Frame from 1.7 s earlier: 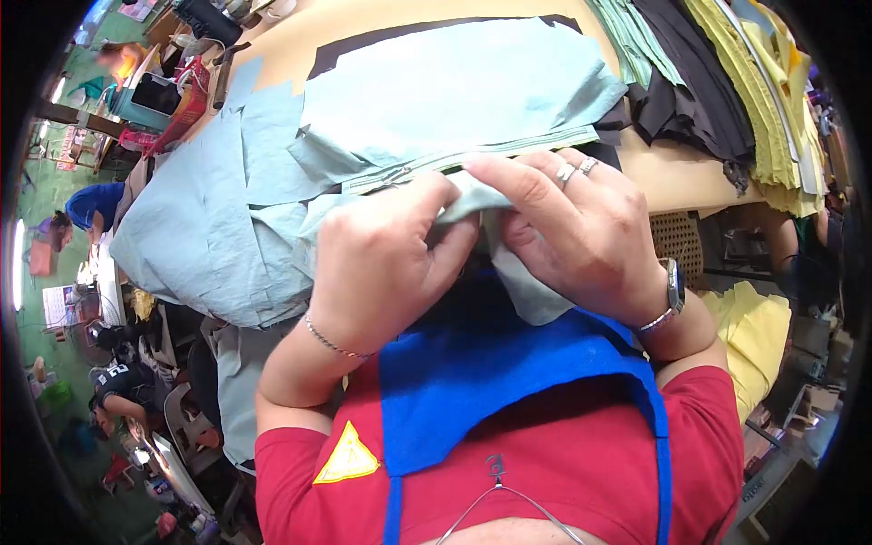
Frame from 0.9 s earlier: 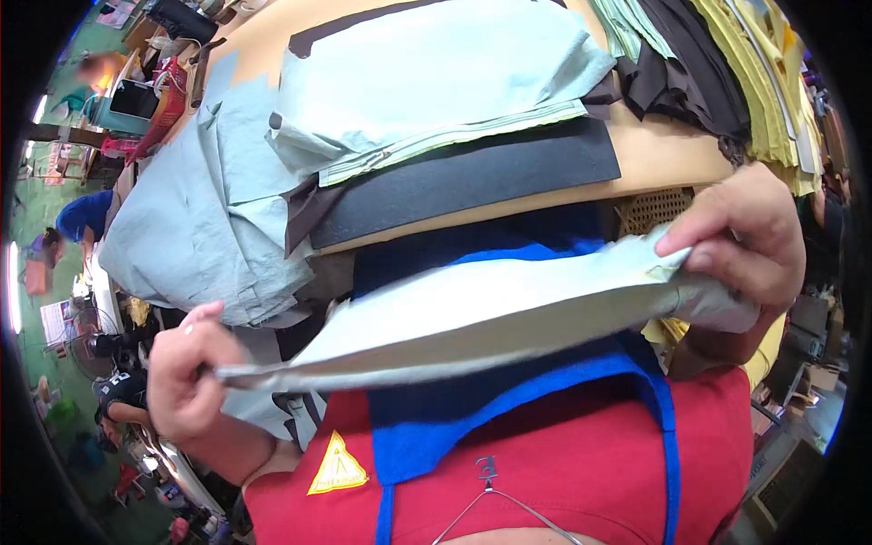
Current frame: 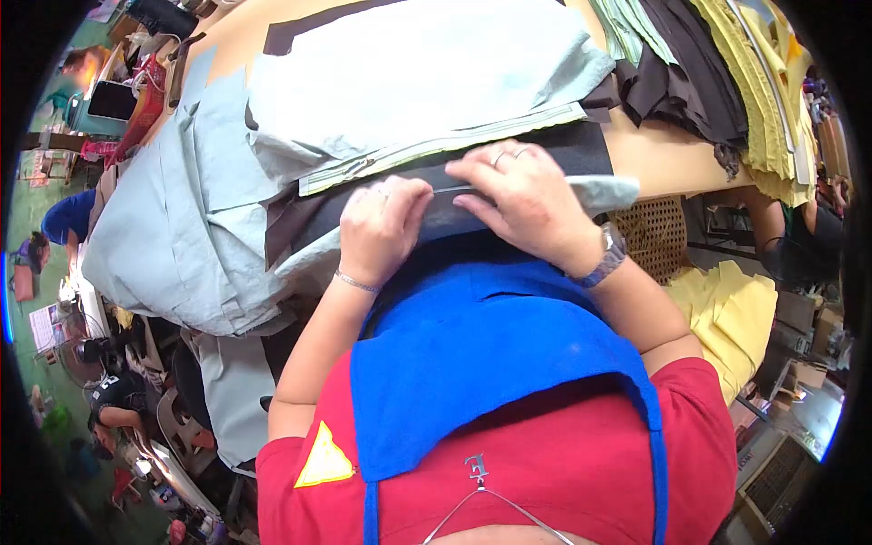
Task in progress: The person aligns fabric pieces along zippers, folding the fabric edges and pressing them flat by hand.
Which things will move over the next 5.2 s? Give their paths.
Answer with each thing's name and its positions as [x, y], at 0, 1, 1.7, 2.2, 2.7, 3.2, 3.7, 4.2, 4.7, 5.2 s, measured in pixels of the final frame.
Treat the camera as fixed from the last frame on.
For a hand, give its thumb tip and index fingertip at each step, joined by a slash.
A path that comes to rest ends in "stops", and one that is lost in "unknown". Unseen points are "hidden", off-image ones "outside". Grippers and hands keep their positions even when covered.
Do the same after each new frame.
narrow pale blue-green fabric piece: [444, 211] [441, 197] [442, 195] [443, 196] [449, 197] [467, 200] [477, 190] stops
left hand: [425, 196]/[422, 190] [409, 177]/[398, 180] [411, 173]/[396, 176] [414, 173]/[396, 175] [411, 189]/[430, 168] [470, 230]/[455, 171] [471, 231]/[456, 173] [474, 227]/[457, 168] [483, 230]/[461, 160] [482, 237]/[460, 164]
right hand: [467, 197]/[464, 174] [472, 165]/[482, 161] [471, 162]/[482, 158] [471, 161]/[482, 157] [471, 162]/[481, 160] [497, 179]/[496, 169] [507, 155]/[519, 154] stops

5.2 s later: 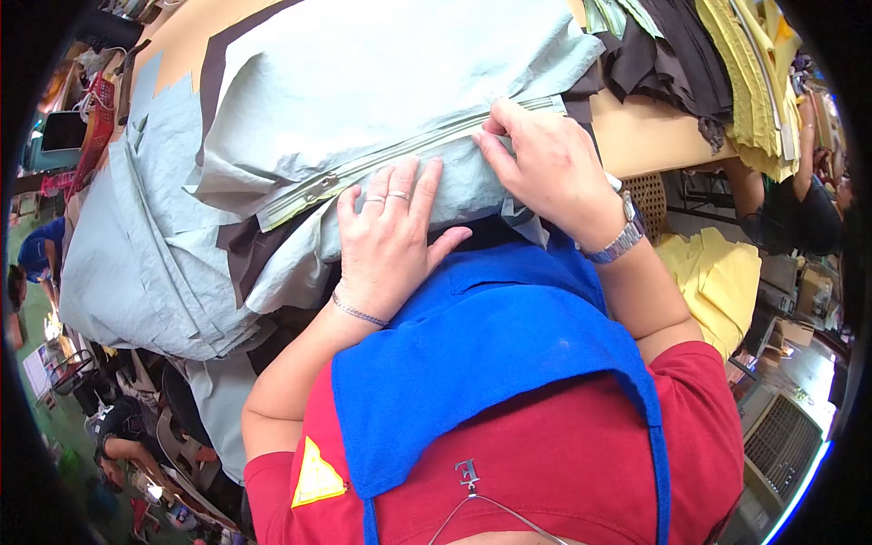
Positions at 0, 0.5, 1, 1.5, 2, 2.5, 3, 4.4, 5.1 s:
narrow pale blue-green fabric piece: [456, 185] [454, 184] [457, 183] [459, 180] [462, 180] [483, 175] [487, 172] stops
left hand: [462, 233]/[433, 157] [460, 228]/[434, 152] [461, 221]/[433, 152] [467, 222]/[434, 153] [473, 216]/[437, 149] [487, 216]/[458, 139] [485, 218]/[458, 140] [488, 218]/[466, 138] [492, 213]/[466, 137]
right hand: [485, 139]/[499, 138] [479, 131]/[496, 129] [479, 132]/[495, 129] [478, 130]/[497, 127] [476, 130]/[492, 122] [528, 148]/[524, 132] [522, 145]/[532, 129] [515, 119]/[526, 114] [516, 116]/[531, 110]

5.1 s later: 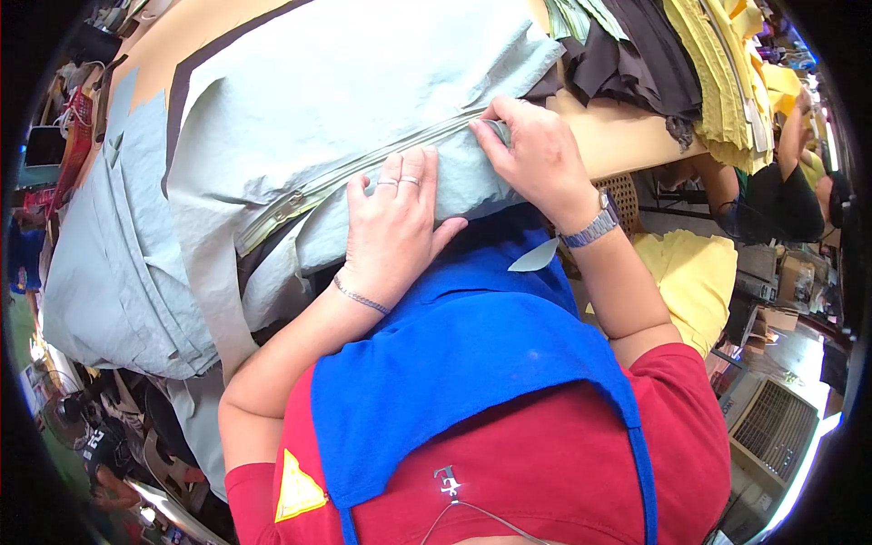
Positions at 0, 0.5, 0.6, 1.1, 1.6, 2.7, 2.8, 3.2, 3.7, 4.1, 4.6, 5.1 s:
narrow pale blue-green fabric piece: [452, 180] [453, 179] [452, 179] [468, 182] [478, 172] [490, 174] [493, 173] [496, 164] [494, 165] [494, 166] [481, 173] [368, 214]
left hand: [456, 223]/[427, 149] [455, 222]/[428, 150] [456, 222]/[427, 150] [479, 211]/[453, 137] [483, 215]/[458, 134] [508, 201]/[487, 121] [509, 200]/[492, 120] [506, 199]/[488, 123] [507, 200]/[488, 122] [506, 200]/[490, 122] [485, 204]/[472, 136] [311, 239]/[301, 215]
right hand: [477, 126]/[491, 120] [477, 127]/[489, 123] [479, 127]/[490, 124] [476, 129]/[486, 123] [507, 128]/[511, 122] [503, 124]/[513, 121] [508, 123]/[515, 120] [531, 114]/[533, 108] [530, 117]/[532, 111] [530, 114]/[529, 104] [513, 116]/[505, 99] [405, 181]/[388, 162]

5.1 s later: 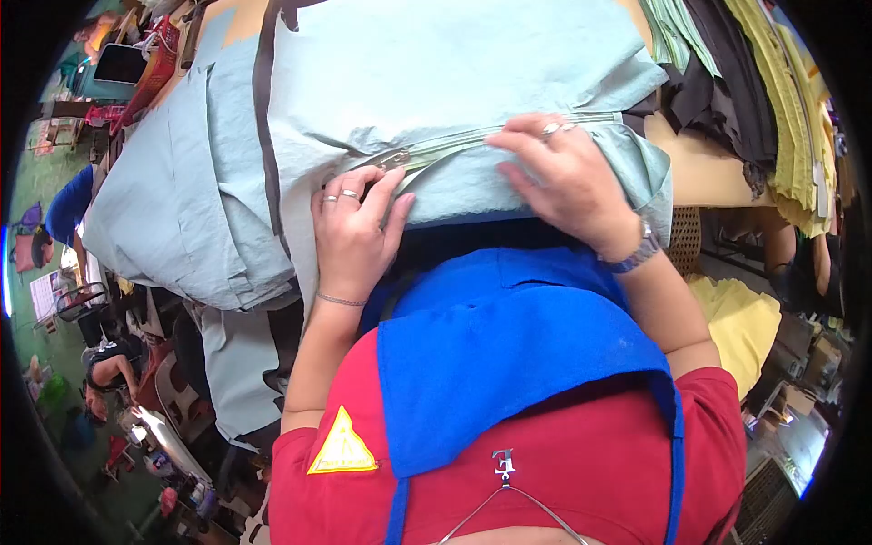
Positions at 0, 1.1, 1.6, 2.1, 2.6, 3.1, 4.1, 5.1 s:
narrow pale blue-green fabric piece: [470, 185] [443, 191] [449, 192] [449, 205] [452, 192] [435, 199] [452, 194] [436, 195]
left hand: [404, 197]/[401, 172] [383, 173]/[375, 165] [393, 175]/[381, 160] [388, 180]/[371, 153] [401, 196]/[387, 179] [325, 227]/[288, 196] [409, 225]/[399, 200] [330, 167]/[317, 157]
right hand: [512, 162]/[501, 140] [485, 179]/[465, 154] [484, 179]/[466, 154] [405, 188]/[381, 163] [451, 143]/[431, 123] [461, 179]/[457, 167] stops

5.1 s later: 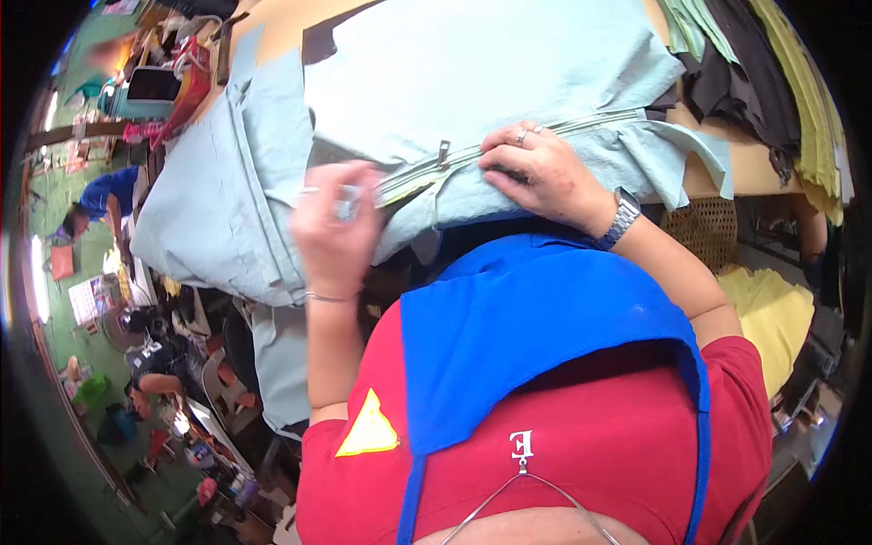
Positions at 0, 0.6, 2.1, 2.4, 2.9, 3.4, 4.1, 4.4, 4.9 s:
left hand: [375, 174]/[363, 166] [431, 218]/[422, 192] [426, 204]/[427, 183] [416, 189]/[418, 173] [422, 183]/[413, 179] [419, 185]/[409, 183] [410, 186]/[398, 181] [409, 202]/[407, 187] [384, 205]/[390, 188]
right hand: [490, 178]/[489, 167] [491, 175]/[489, 165] [491, 179]/[482, 171] [490, 179]/[482, 171] [497, 179]/[471, 170] [496, 177]/[468, 168] [475, 185]/[443, 175] stops

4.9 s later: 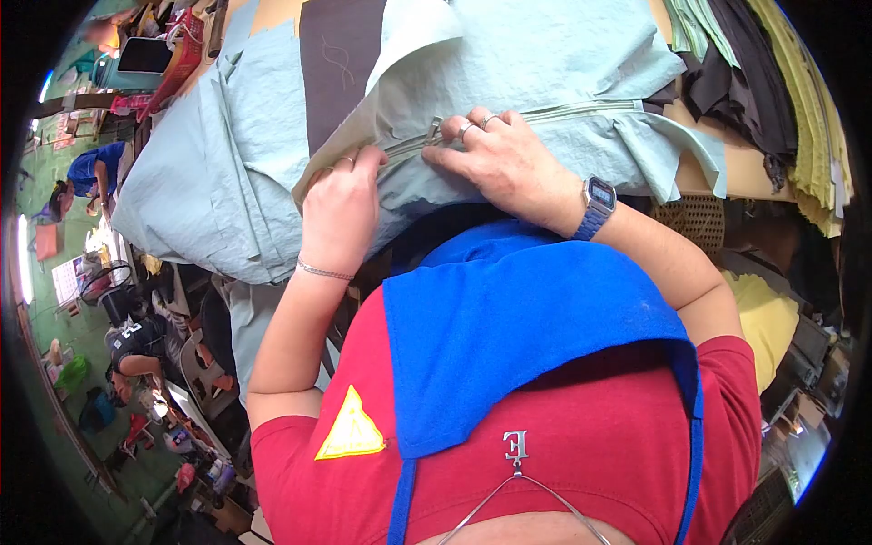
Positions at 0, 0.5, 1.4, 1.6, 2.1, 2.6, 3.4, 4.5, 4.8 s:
left hand: [369, 180]/[376, 162] [361, 197]/[360, 188] [378, 161]/[368, 153] [380, 158]/[368, 153] [378, 154]/[367, 144] [407, 171]/[397, 162] [397, 152]/[385, 152] [366, 169]/[357, 169] [363, 172]/[355, 173]
right hand: [462, 162]/[434, 152] [463, 161]/[433, 152] [463, 163]/[429, 150] [467, 162]/[426, 151] [459, 167]/[423, 153] [466, 167]/[428, 152] [460, 167]/[424, 151] [461, 165]/[416, 152] [461, 164]/[415, 152]

